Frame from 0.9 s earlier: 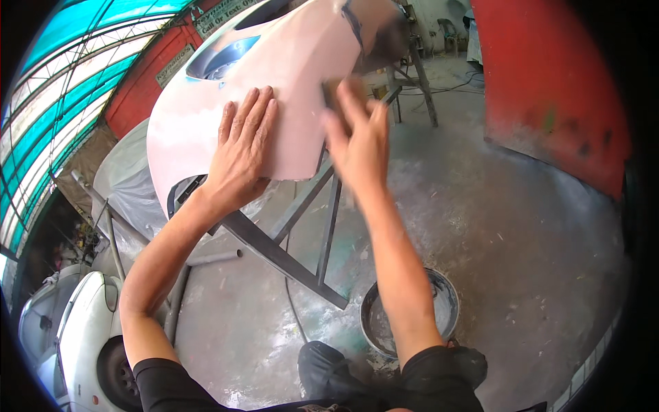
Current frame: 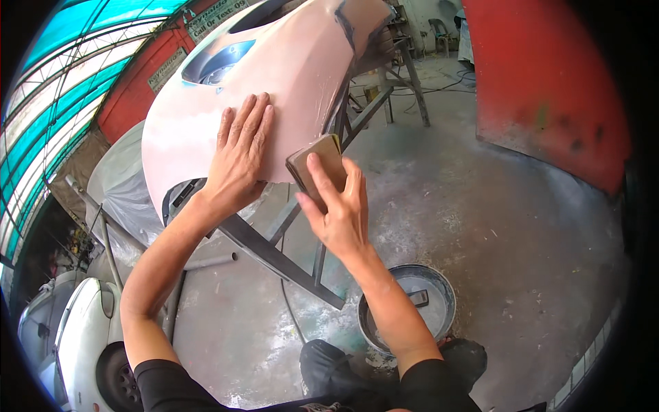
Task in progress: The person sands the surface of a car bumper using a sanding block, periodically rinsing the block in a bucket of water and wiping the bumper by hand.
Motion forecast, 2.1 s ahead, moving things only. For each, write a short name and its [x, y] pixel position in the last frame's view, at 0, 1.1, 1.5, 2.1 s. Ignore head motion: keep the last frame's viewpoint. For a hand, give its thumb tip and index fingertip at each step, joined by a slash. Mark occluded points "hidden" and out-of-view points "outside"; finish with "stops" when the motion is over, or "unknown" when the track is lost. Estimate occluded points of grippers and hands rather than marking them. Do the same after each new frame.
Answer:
brown sanding block: [315, 168] [333, 123] [315, 132] [324, 97]
right hand: [304, 185]/[312, 148] [316, 146]/[334, 110] [301, 156]/[312, 116] [310, 117]/[326, 82]

